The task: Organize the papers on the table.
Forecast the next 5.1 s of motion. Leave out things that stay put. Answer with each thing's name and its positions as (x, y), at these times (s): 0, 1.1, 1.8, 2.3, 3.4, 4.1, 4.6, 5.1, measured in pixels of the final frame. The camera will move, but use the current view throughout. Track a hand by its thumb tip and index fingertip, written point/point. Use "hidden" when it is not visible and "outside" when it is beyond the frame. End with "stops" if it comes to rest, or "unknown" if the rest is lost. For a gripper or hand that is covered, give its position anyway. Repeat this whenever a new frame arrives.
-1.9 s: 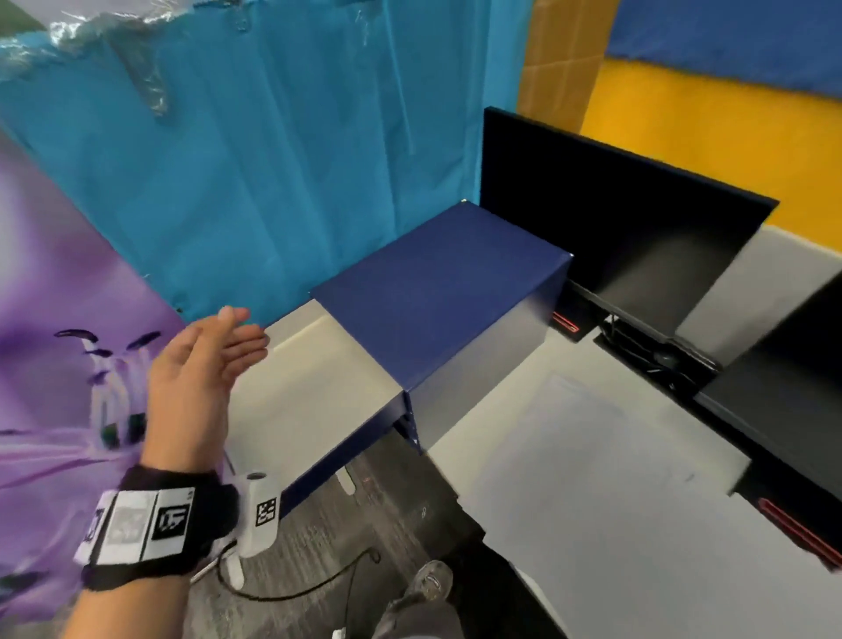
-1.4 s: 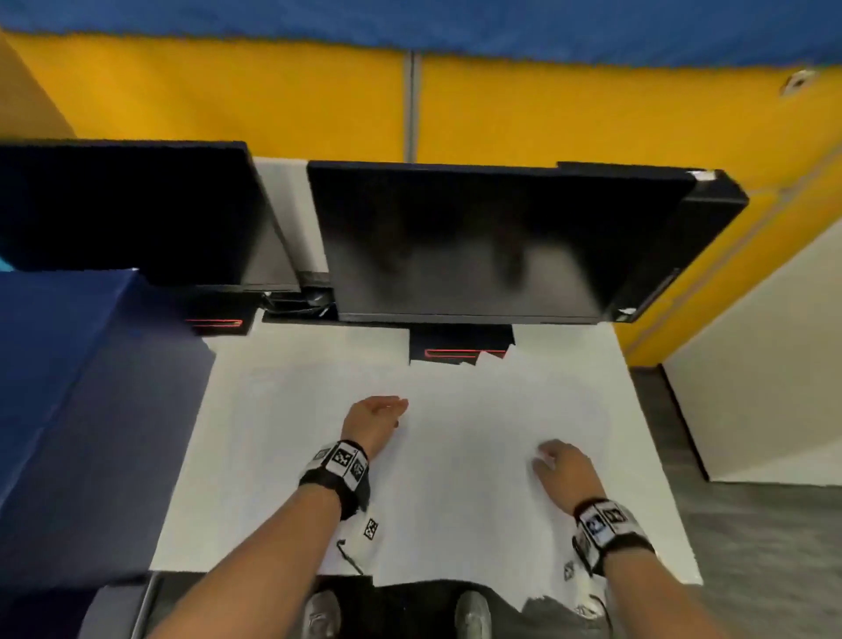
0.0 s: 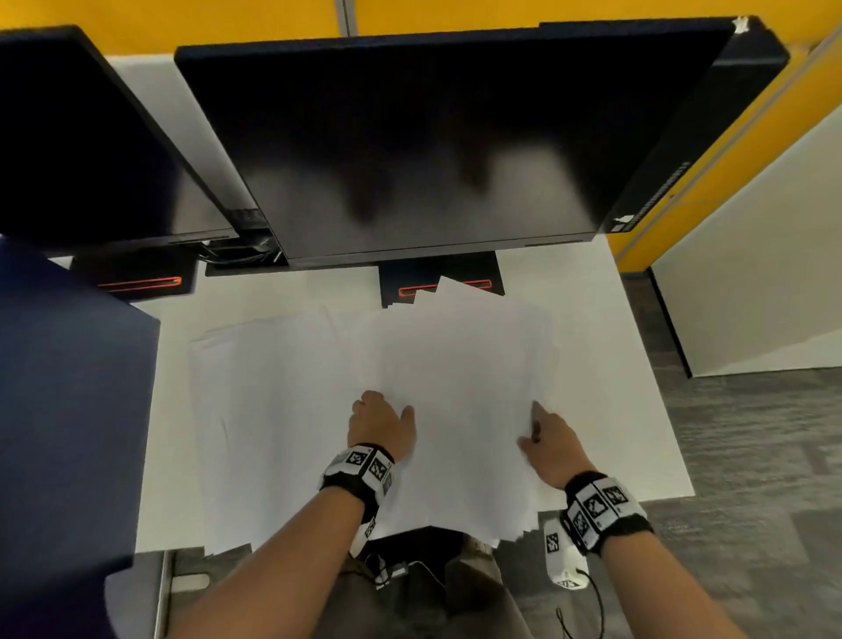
stack of white paper sheets: (395, 415) (385, 420) (379, 420) (349, 383) (381, 427) (341, 409) (306, 301) (411, 403)
left hand: (409, 406)/(377, 398) (348, 383)/(319, 365) (288, 401)/(239, 412) (209, 344)/(200, 351) (362, 400)/(346, 388) (184, 353)/(169, 350) (214, 302)/(203, 286) (394, 408)/(389, 387)
right hand: (521, 438)/(532, 418) (514, 379)/(542, 372) (463, 398)/(498, 382) (407, 377)/(451, 341) (441, 369)/(477, 358) (427, 404)/(471, 363) (352, 329)/(392, 289) (457, 384)/(448, 384)

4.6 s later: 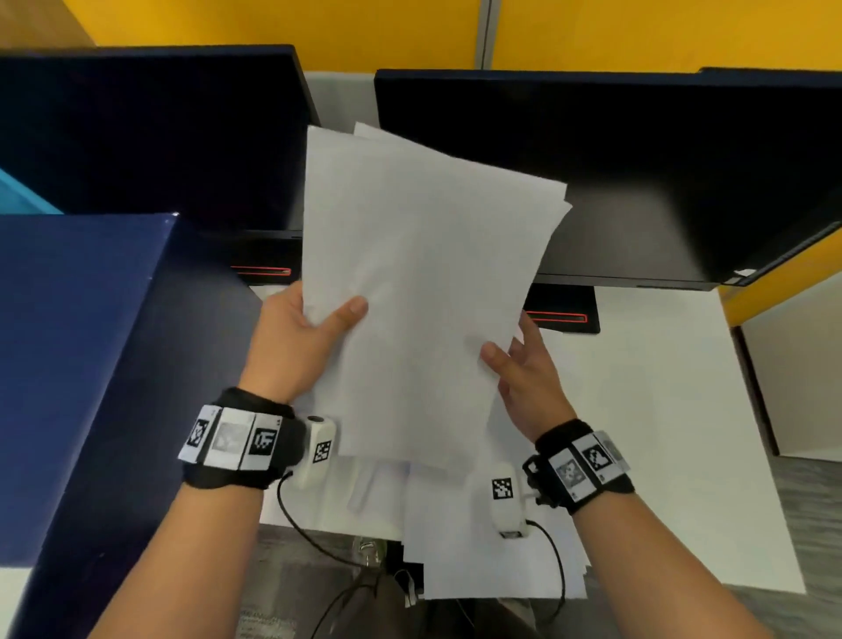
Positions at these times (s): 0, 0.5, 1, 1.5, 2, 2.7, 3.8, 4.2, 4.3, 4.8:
stack of white paper sheets: (421, 310) (506, 427) (499, 448) (485, 464) (440, 412) (473, 447) (437, 442) (427, 463) stops
left hand: (360, 300)/(352, 283) (505, 430)/(498, 408) (461, 402)/(444, 388) (393, 395)/(379, 399) (338, 363)/(343, 366) (429, 403)/(397, 394) (353, 367)/(362, 381) (362, 423)/(360, 431) (368, 417)/(359, 423) (362, 467)/(353, 462)
right hand: (474, 345)/(504, 311) (559, 417)/(539, 414) (586, 397)/(544, 402) (549, 450)/(559, 451) (528, 391)/(570, 381) (530, 418)/(552, 413) (489, 377)/(504, 383) (503, 455)/(503, 441) (489, 454)/(489, 440) (509, 489)/(507, 498)

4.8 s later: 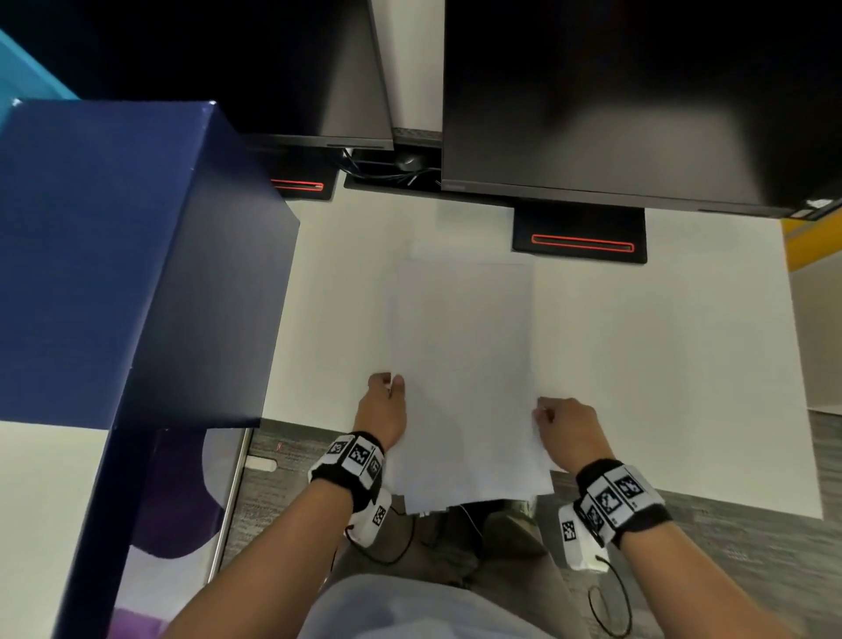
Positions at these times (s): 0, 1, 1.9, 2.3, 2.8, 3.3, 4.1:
stack of white paper sheets: (464, 379) (467, 365) (468, 366) (479, 358) (572, 216) (559, 246) (579, 249)
left hand: (398, 378)/(389, 375) (418, 323)/(400, 325) (444, 330)/(415, 330) (445, 332)/(418, 311) (481, 251)/(465, 215) (494, 263)/(484, 237) (513, 159)/(489, 164)
right hand: (542, 406)/(538, 416) (513, 329)/(537, 329) (490, 344)/(511, 334) (517, 351)/(520, 331) (612, 260)/(627, 246) (603, 277)/(629, 253) (703, 208)/(681, 199)

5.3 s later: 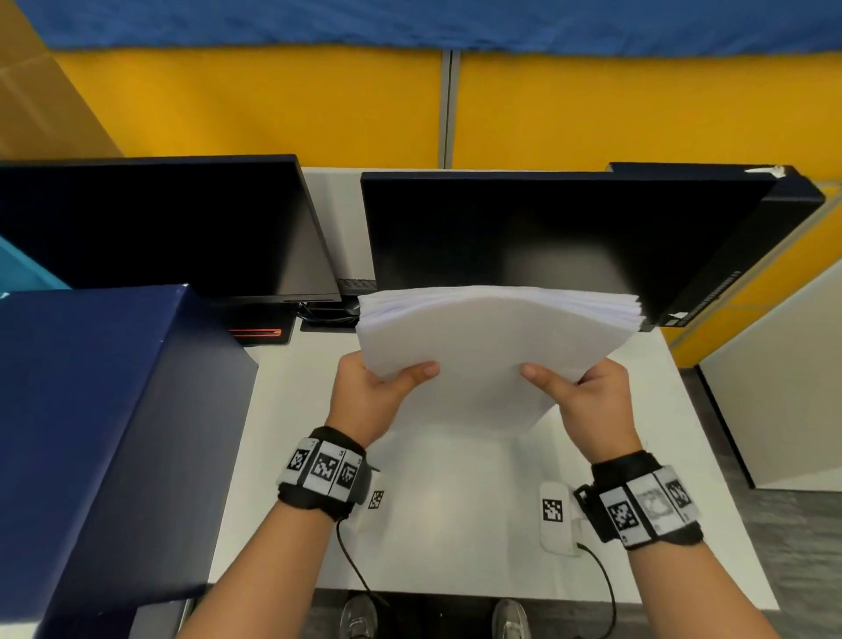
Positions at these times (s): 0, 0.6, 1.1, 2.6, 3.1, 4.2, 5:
stack of white paper sheets: (487, 358) (484, 346) (477, 385) (459, 379) (403, 320) (476, 408) (472, 412)
left hand: (431, 370)/(420, 350) (423, 381)/(417, 366) (430, 397)/(416, 376) (412, 359)/(404, 356) (314, 323)/(327, 318) (366, 410)/(361, 355) (374, 398)/(374, 391)
right hand: (528, 372)/(536, 353) (522, 389)/(525, 378) (509, 407)/(525, 386) (508, 411)/(516, 397) (554, 406)/(548, 386) (587, 415)/(582, 371) (558, 430)/(577, 409)

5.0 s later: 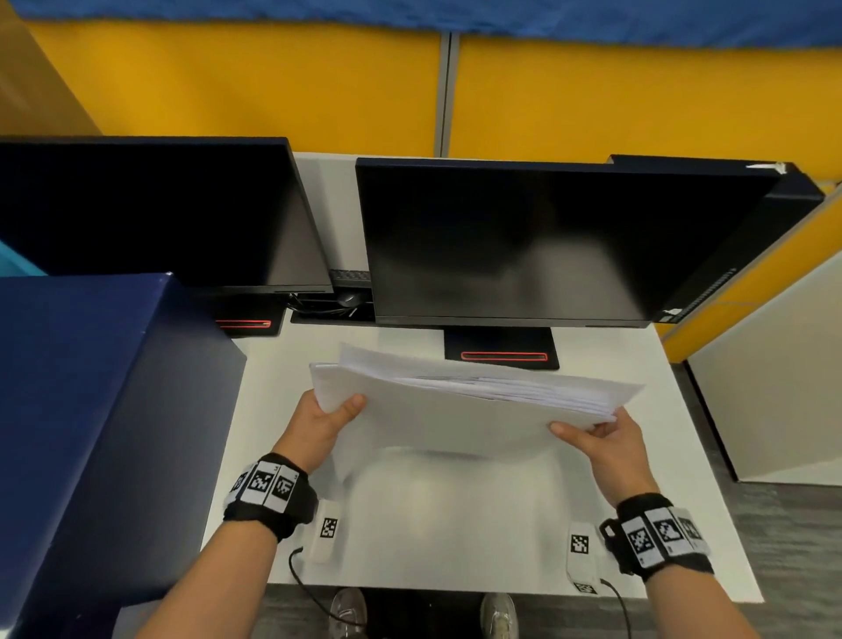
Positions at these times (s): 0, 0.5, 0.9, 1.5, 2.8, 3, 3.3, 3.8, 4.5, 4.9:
stack of white paper sheets: (467, 408) (466, 408) (467, 406) (465, 408) (460, 408) (460, 404) (455, 383) (478, 364) (476, 380) (470, 379)
left hand: (366, 394)/(367, 386) (382, 419)/(373, 404) (388, 415)/(380, 401) (381, 392)/(366, 376) (375, 406)/(369, 401) (376, 403)/(372, 396) (410, 352)/(415, 347) (435, 382)/(417, 360) (427, 389)/(417, 367) (420, 383)/(410, 360)
right hand: (553, 427)/(573, 405) (543, 428)/(554, 408) (539, 422)/(555, 419) (543, 415)/(556, 403) (530, 409)/(550, 417) (533, 417)/(551, 398) (512, 406)/(517, 382) (516, 386)/(527, 372) (496, 414)/(507, 398) (499, 401)/(509, 382)

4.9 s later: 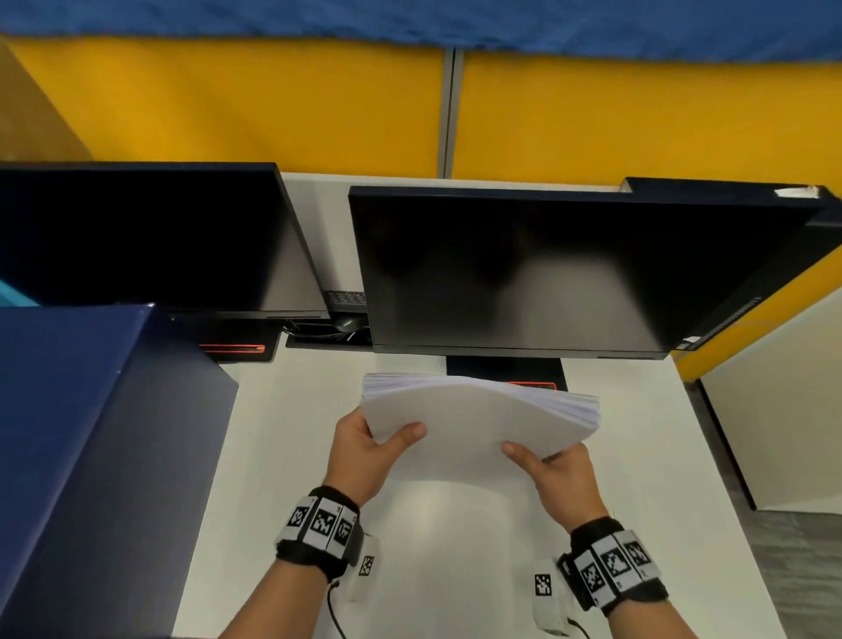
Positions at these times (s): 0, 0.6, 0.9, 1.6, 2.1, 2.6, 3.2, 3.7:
stack of white paper sheets: (474, 424) (489, 381) (482, 391) (541, 336) (466, 471) (440, 518) (429, 543) (462, 481)
left hand: (419, 428)/(408, 403) (409, 429)/(412, 417) (412, 428)/(417, 417) (405, 464)/(399, 454) (384, 479)/(379, 457) (359, 507)/(346, 507) (351, 512)/(344, 498) (360, 470)/(360, 461)
right hand: (505, 448)/(516, 427) (512, 436)/(511, 429) (520, 437)/(514, 424) (557, 412)/(553, 394) (576, 471)/(555, 453) (534, 531)/(538, 514) (499, 531)/(510, 522) (536, 500)/(562, 523)

